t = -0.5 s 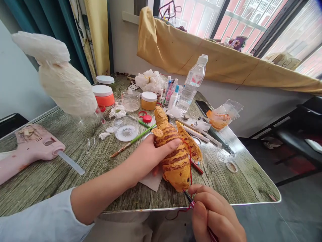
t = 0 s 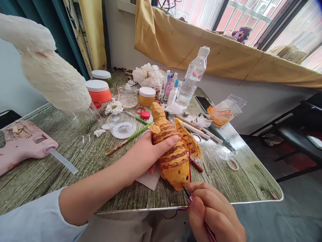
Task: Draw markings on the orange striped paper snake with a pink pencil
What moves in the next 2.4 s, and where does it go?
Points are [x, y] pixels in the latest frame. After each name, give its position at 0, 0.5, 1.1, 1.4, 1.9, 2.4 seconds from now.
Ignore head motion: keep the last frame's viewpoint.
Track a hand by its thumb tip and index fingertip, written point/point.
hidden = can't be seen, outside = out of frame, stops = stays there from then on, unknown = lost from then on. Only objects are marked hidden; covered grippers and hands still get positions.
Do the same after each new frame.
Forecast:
right hand: [196, 195]/[197, 222] [197, 195]/[198, 227] [198, 194]/[200, 225] [198, 193]/[199, 228] [202, 194]/[204, 226] [201, 193]/[203, 225]

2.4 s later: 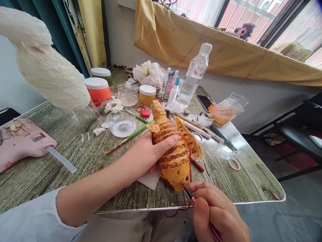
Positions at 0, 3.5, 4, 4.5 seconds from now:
orange striped paper snake: [171, 148] [175, 152] [177, 153] [180, 155]
pink pencil with black tip: [203, 214] hidden [244, 236] hidden
left hand: [181, 137]/[176, 138] [161, 128]/[178, 131] unknown

